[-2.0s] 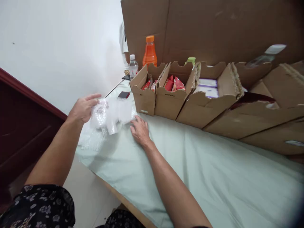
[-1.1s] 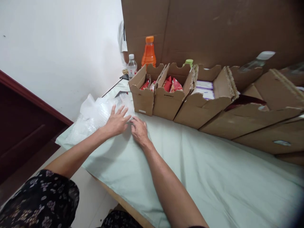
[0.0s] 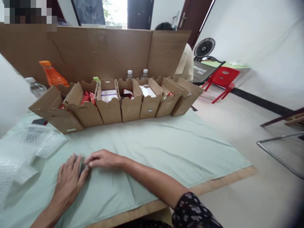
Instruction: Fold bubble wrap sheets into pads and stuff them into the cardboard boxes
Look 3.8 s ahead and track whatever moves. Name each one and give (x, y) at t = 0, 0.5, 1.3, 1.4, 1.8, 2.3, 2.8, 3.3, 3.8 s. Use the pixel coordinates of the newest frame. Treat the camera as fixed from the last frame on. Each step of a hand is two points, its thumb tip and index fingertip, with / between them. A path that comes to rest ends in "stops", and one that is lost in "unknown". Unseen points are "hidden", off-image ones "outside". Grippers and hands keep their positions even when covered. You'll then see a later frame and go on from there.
long clear bubble wrap sheet: (17, 151) (17, 151) (17, 151) (17, 151) (17, 151) (17, 151) (17, 151) (17, 151) (3, 156)
open cardboard box holding a white and brown carton: (188, 96) (188, 95) (181, 118) (168, 117) (141, 118) (143, 117) (138, 115) stops
left hand: (86, 168)/(82, 157) (127, 150)/(125, 140) (135, 161)/(136, 147) (135, 161)/(135, 147) (131, 155)/(131, 147) (128, 150)/(128, 139) (125, 147)/(123, 139) (107, 213)/(112, 191) outside
right hand: (87, 167)/(84, 167) (199, 100)/(198, 90) (173, 107)/(175, 112) (160, 105)/(161, 110) (157, 82)/(156, 82) (154, 130)/(155, 129) (152, 132)/(155, 134) (157, 135)/(154, 128) unknown

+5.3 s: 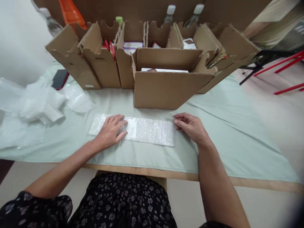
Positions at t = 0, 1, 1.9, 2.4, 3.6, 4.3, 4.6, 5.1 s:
long clear bubble wrap sheet: (133, 130) (135, 129) (138, 133) (139, 135) (138, 136) (137, 135) (140, 138) (155, 125)
left hand: (124, 130)/(126, 123) (133, 127)/(137, 113) (151, 129)/(155, 125) (150, 131)/(153, 131) (150, 131)/(152, 128) (151, 133)/(153, 124) (145, 139)/(147, 130) (112, 119)/(114, 121)
right hand: (172, 120)/(172, 118) (176, 121)/(179, 123) (183, 119)/(184, 121) (181, 118)/(184, 121) (164, 132)/(163, 127) (171, 129)/(170, 132) (178, 137)/(177, 139) (210, 131)/(211, 133)

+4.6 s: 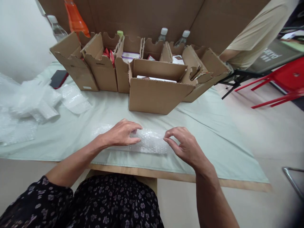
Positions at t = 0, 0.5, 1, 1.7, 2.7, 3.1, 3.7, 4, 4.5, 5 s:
long clear bubble wrap sheet: (133, 139) (148, 128) (139, 138) (137, 136) (137, 136) (136, 138) (135, 138) (137, 136) (137, 134) (137, 132)
left hand: (138, 139)/(140, 131) (108, 117)/(111, 119) (106, 151)/(107, 152) (134, 140)/(134, 125) (132, 140)/(132, 126) (111, 134)/(110, 121) (120, 155)/(123, 140) (114, 159)/(119, 138) (102, 131)/(103, 130) (104, 127)/(104, 124)
right hand: (166, 137)/(166, 139) (192, 131)/(193, 133) (171, 163)/(169, 164) (140, 136)/(142, 124) (140, 138)/(141, 126) (166, 139)/(168, 130) (175, 159)/(169, 155) (177, 152)/(174, 151) (178, 149)/(178, 146) (172, 138)/(174, 135)

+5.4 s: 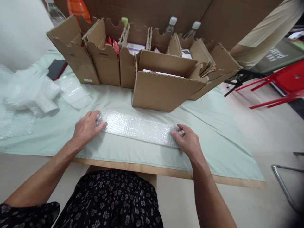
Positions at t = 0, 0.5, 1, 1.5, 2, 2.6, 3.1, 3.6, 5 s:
long clear bubble wrap sheet: (138, 129) (138, 135) (118, 127) (121, 124) (120, 123) (116, 116) stops
left hand: (104, 121)/(100, 113) (98, 120)/(96, 121) (108, 90)/(112, 88) (118, 109)/(121, 106) (117, 134)/(123, 131) (110, 146)/(114, 131) (113, 135)/(113, 125) (113, 131)/(114, 121) (105, 132)/(109, 125)
right hand: (172, 131)/(175, 125) (171, 136)/(173, 140) (129, 153)/(124, 138) (125, 155)/(117, 154) (125, 157)/(119, 157) (125, 146)/(122, 135) (124, 141)/(124, 129) (123, 146)/(117, 136) (121, 142)/(114, 137)

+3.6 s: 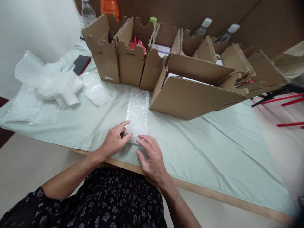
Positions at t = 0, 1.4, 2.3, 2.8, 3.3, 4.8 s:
left hand: (130, 133)/(131, 123) (122, 133)/(126, 126) (124, 137)/(127, 137) (123, 135)/(126, 134) (124, 133)/(127, 128) (130, 131)/(131, 126)
right hand: (139, 151)/(135, 139) (136, 145)/(129, 139) (136, 143)/(132, 138) (143, 139)/(140, 135) (137, 144)/(134, 137) (144, 138)/(143, 130)

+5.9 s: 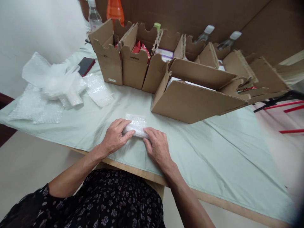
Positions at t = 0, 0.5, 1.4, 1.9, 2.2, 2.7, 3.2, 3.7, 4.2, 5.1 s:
long clear bubble wrap sheet: (137, 127) (136, 132) (132, 133) (134, 132) (134, 131) (143, 135) (146, 138) (149, 140) (159, 149) (296, 108)
left hand: (133, 130)/(133, 124) (129, 132)/(130, 125) (127, 131)/(123, 120) (140, 141)/(138, 128) (138, 137)/(137, 132) (141, 144)/(144, 131) (143, 145)/(145, 132) (147, 148)/(150, 140) (157, 158)/(161, 153) (168, 95)/(182, 78)
right hand: (145, 139)/(142, 130) (144, 140)/(145, 128) (140, 142)/(138, 135) (140, 144)/(137, 139) (141, 145)/(141, 136) (144, 143)/(144, 141) (142, 145)/(145, 135) (147, 143)/(148, 139) (159, 154)/(155, 139) (283, 109)/(296, 100)

